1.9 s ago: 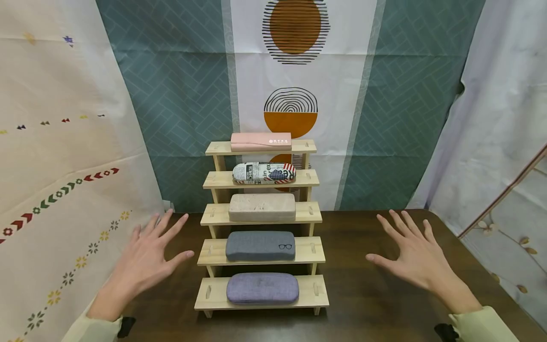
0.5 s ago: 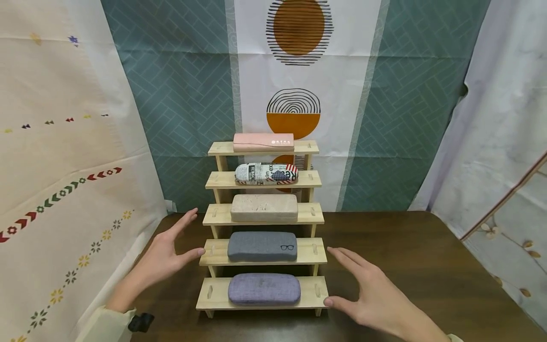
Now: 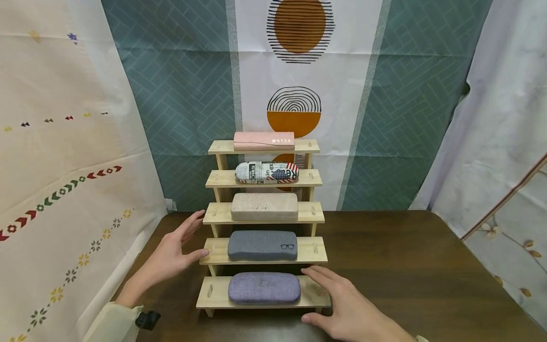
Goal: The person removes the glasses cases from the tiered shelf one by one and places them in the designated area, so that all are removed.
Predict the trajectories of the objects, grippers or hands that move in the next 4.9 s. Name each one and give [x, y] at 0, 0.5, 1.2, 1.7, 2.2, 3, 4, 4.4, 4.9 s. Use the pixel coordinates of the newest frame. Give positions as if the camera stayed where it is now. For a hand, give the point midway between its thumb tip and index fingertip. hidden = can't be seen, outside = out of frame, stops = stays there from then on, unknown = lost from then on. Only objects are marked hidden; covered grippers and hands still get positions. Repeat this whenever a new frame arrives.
purple glasses case: [264, 288] [264, 288] [264, 288] [265, 287] [267, 288] [268, 289] [275, 292] [284, 290] [305, 277]
right hand: [298, 292] [288, 290] [283, 289] [280, 289] [282, 289] [280, 291] [287, 291] [298, 288] [320, 275]

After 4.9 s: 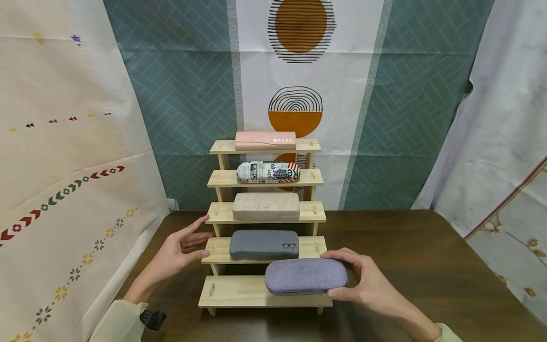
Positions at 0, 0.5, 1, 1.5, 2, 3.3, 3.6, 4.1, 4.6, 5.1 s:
purple glasses case: [306, 276] [353, 250] [376, 239] [372, 240] [368, 243] [364, 239] [364, 237] [363, 236] [363, 234] [362, 231]
right hand: [322, 274] [370, 252] [392, 240] [386, 239] [380, 241] [374, 238] [373, 236] [374, 235] [373, 233] [372, 230]

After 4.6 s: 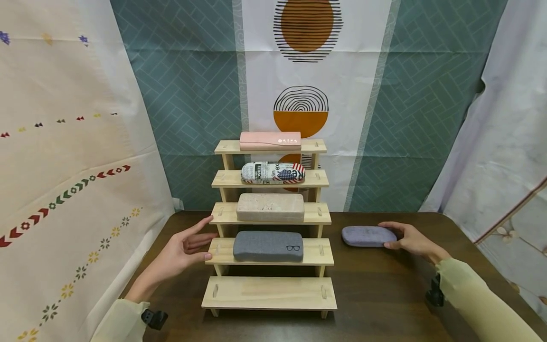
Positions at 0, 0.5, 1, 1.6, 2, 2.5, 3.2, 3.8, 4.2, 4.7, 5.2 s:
right hand: [379, 235] [378, 233] [379, 231] [377, 231] [377, 230] [381, 229] [334, 249] [292, 248] [278, 244] [280, 246] [284, 247]

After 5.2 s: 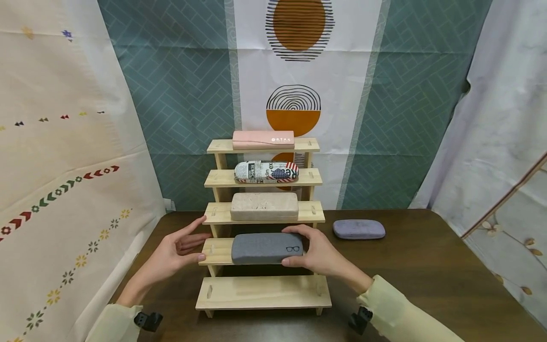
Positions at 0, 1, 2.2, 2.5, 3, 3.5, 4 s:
gray glasses case with glasses logo: [268, 248] [268, 251] [279, 252] [289, 252] [317, 248] [350, 246] [384, 249]
right hand: [278, 246] [278, 248] [289, 248] [299, 248] [328, 246] [363, 246] [396, 249]

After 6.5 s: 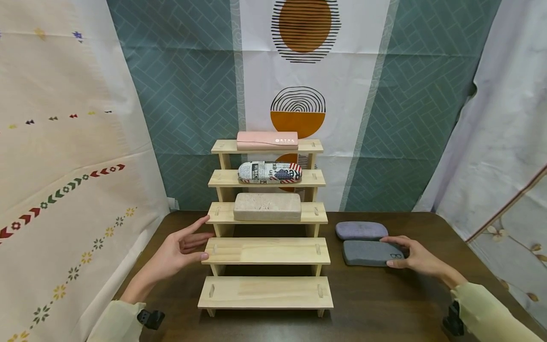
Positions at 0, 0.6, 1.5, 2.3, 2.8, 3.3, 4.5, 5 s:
gray glasses case with glasses logo: [374, 254] [374, 254] [373, 253] [374, 252] [375, 254] [357, 259] stops
right hand: [383, 252] [388, 251] [387, 248] [386, 247] [387, 248] [399, 242] [310, 213] [290, 206]

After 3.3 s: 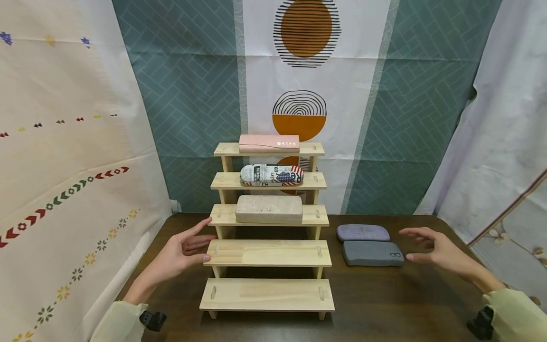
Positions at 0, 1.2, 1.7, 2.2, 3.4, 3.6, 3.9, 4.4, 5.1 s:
beige glasses case: [269, 209] [269, 209] [269, 209] [269, 209] [274, 211] [273, 211] [273, 211] [276, 212] [286, 216]
right hand: [401, 244] [311, 215] [292, 208] [289, 208] [286, 208] [285, 208] [286, 209] [288, 209] [299, 212]

